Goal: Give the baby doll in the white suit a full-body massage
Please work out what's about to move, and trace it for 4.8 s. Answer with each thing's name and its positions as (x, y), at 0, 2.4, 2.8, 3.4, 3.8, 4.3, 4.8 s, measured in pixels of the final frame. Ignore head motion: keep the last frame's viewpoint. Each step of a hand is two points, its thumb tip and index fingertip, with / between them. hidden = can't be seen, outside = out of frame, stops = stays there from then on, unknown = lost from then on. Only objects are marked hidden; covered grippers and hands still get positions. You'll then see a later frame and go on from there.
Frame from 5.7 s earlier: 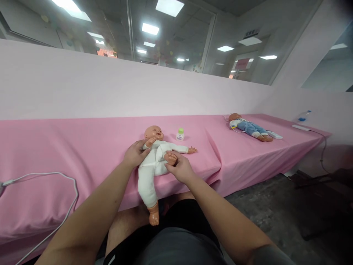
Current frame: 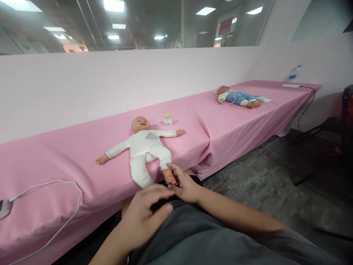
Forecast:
baby doll in white suit: (146, 146) (136, 146) (142, 144) (144, 145) stops
right hand: (170, 188)/(168, 166) (145, 127)/(143, 130) (151, 126)/(153, 125) (154, 131)/(156, 136) (154, 154)/(153, 142) (163, 157)/(152, 144) (156, 166)/(151, 151)

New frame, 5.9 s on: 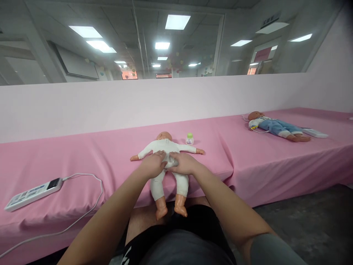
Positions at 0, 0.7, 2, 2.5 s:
right hand: (170, 171)/(168, 158) (168, 174)/(166, 159) (171, 155)/(168, 151) (168, 149)/(165, 145)

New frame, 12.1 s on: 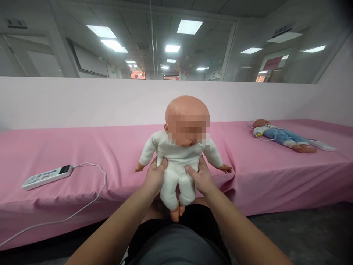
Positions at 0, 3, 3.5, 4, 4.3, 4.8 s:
baby doll in white suit: (180, 160) (169, 154) stops

